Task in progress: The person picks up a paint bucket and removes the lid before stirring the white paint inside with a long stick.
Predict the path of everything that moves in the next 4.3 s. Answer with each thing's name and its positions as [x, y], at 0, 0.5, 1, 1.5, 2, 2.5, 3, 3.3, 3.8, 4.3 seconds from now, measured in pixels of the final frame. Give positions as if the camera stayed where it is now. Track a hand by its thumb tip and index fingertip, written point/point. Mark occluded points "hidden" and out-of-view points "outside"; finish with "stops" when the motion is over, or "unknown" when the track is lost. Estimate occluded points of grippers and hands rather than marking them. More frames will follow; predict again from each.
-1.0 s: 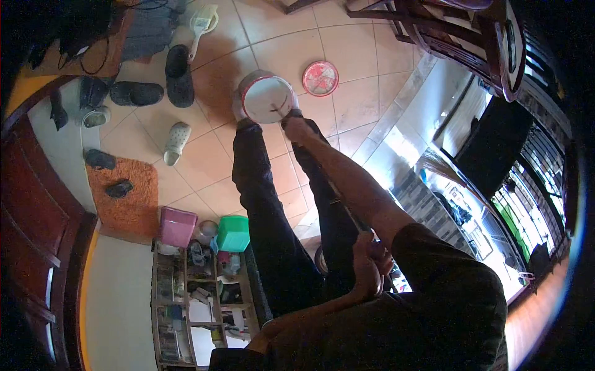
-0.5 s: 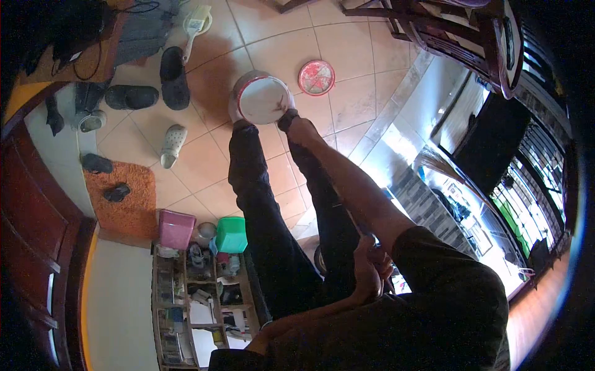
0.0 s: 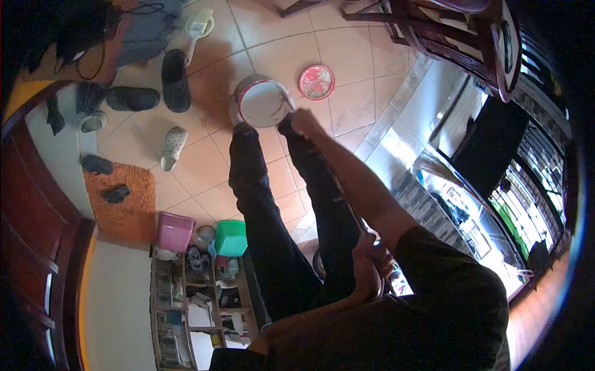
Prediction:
long wooden stick: [338, 186] [324, 180] [319, 189] [323, 193] [335, 196] [338, 186] [323, 182] [344, 188] [334, 178] [327, 182]
left hand: [364, 234]/[373, 242] [352, 237]/[361, 245] [355, 238]/[364, 247] [360, 243]/[372, 252] [364, 243]/[372, 254] [359, 239]/[369, 250] [346, 236]/[357, 248] [367, 240]/[381, 246] [355, 235]/[371, 244] [362, 232]/[375, 249]
right hand: [291, 129]/[294, 130] [283, 130]/[287, 129] [267, 129]/[272, 128] [280, 135]/[282, 133] [273, 134]/[278, 135] [286, 128]/[290, 128] [282, 119]/[286, 119] [292, 127]/[294, 126] [283, 125]/[287, 124] [275, 126]/[280, 124]

